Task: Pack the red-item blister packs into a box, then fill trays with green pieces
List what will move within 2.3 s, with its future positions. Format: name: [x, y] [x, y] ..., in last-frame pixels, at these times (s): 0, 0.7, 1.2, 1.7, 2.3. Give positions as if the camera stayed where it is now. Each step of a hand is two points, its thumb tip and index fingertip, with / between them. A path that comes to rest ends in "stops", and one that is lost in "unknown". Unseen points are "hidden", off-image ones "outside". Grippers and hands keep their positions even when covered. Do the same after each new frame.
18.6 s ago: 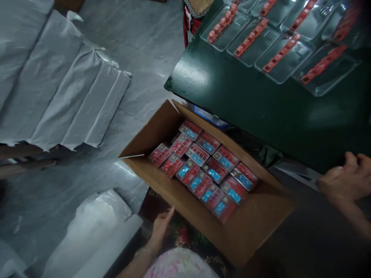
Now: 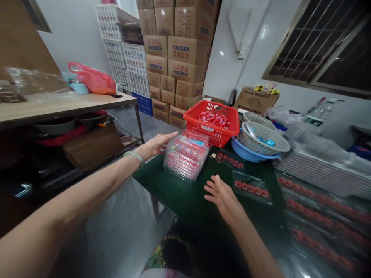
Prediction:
stack of clear blister packs with red items: [185, 158] [204, 180] [204, 178] [211, 191] [209, 192]
left hand: [181, 134]/[177, 138] [196, 171]/[191, 173] [214, 166]/[209, 166] [221, 178]/[214, 181] [216, 176]/[210, 180]
right hand: [217, 176]/[212, 176] [228, 160]/[217, 169] [235, 201]/[220, 203] [235, 200]/[225, 201] [231, 195]/[220, 199]

